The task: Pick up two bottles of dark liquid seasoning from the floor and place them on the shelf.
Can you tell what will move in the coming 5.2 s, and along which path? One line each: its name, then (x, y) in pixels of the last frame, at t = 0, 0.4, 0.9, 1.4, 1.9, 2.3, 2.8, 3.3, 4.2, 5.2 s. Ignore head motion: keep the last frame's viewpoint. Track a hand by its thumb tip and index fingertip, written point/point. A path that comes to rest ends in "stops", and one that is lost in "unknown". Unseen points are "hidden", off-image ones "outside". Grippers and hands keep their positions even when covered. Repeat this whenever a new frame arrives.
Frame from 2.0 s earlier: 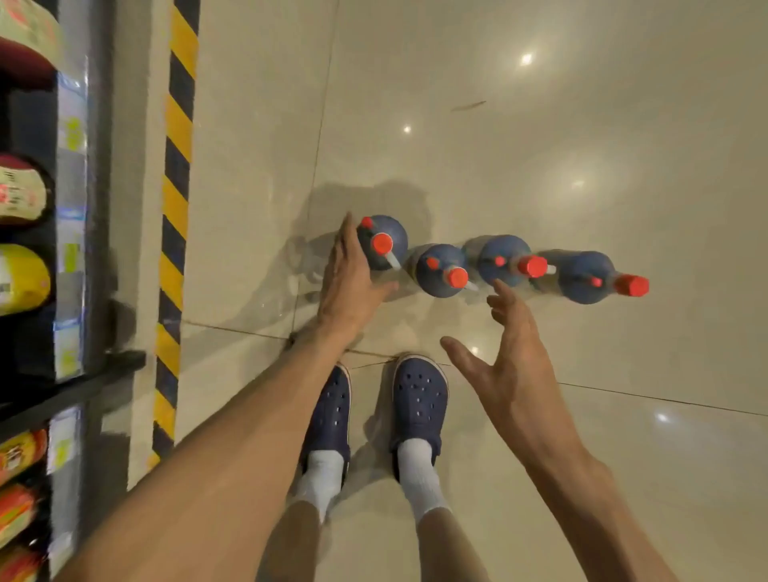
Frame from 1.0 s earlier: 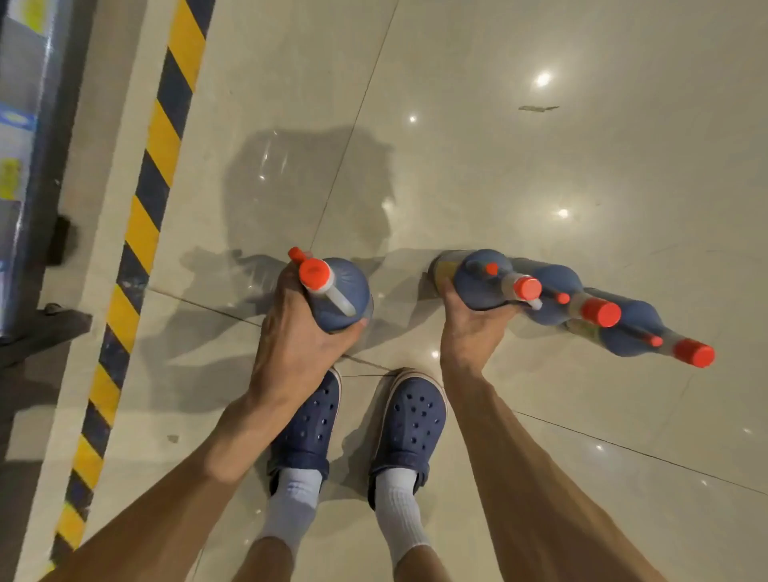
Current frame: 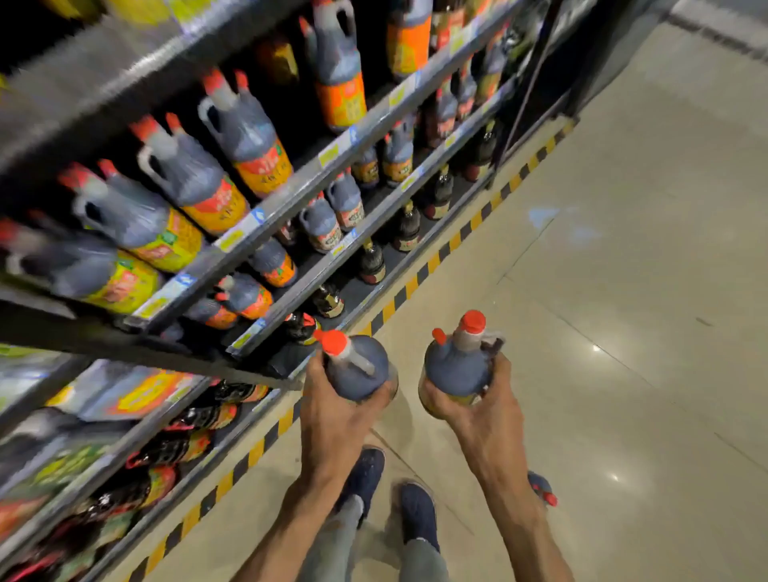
dark soy sauce jug with yellow label: (358, 367) (90, 528) hidden hidden hidden hidden hidden hidden hidden hidden
dark soy sauce jug with yellow label: (457, 367) (278, 433) hidden hidden hidden hidden hidden hidden hidden hidden
left hand: (394, 384)/(342, 351) (150, 535)/outside unknown
right hand: (425, 386)/(476, 348) (260, 489)/(297, 389) unknown

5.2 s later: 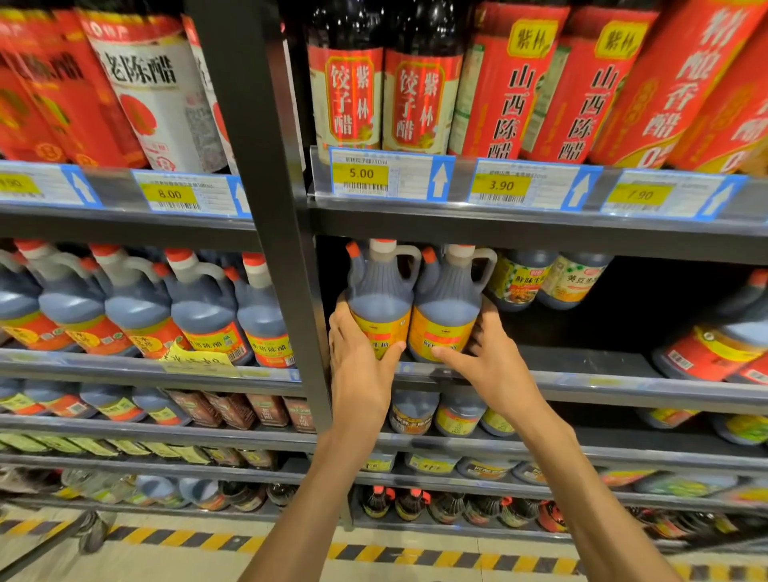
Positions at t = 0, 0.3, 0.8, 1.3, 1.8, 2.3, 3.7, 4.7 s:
left hand: (398, 339)/(339, 297) (400, 338)/(341, 297) (426, 397)/(378, 332) outside outside unknown
right hand: (432, 352)/(465, 299) (431, 349)/(467, 295) (470, 397)/(502, 332) outside unknown

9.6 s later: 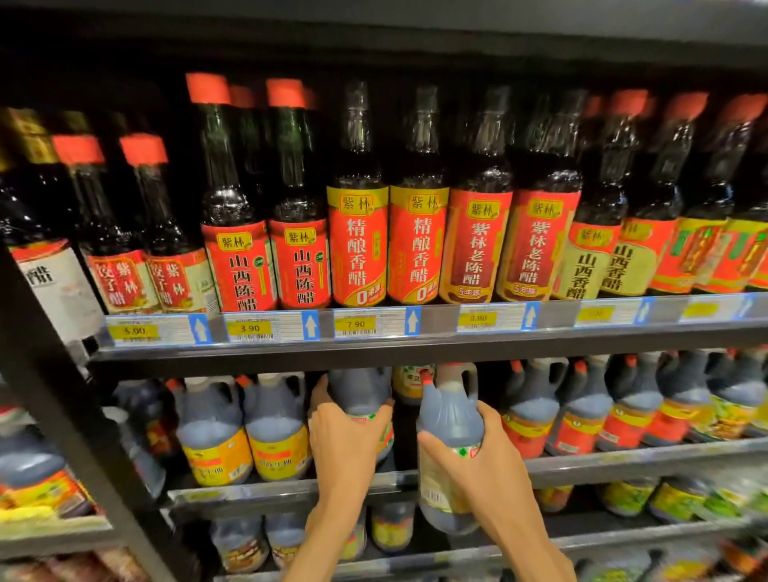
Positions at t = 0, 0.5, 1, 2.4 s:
dark soy sauce jug with white-green label: (451, 444) (438, 409) (433, 414) (413, 413)
left hand: (393, 399)/(331, 382) (385, 425)/(321, 395) (374, 444)/(315, 417) (367, 448)/(321, 427)
right hand: (421, 438)/(464, 400) (413, 389)/(460, 388) (401, 432)/(444, 413) (392, 452)/(430, 423)

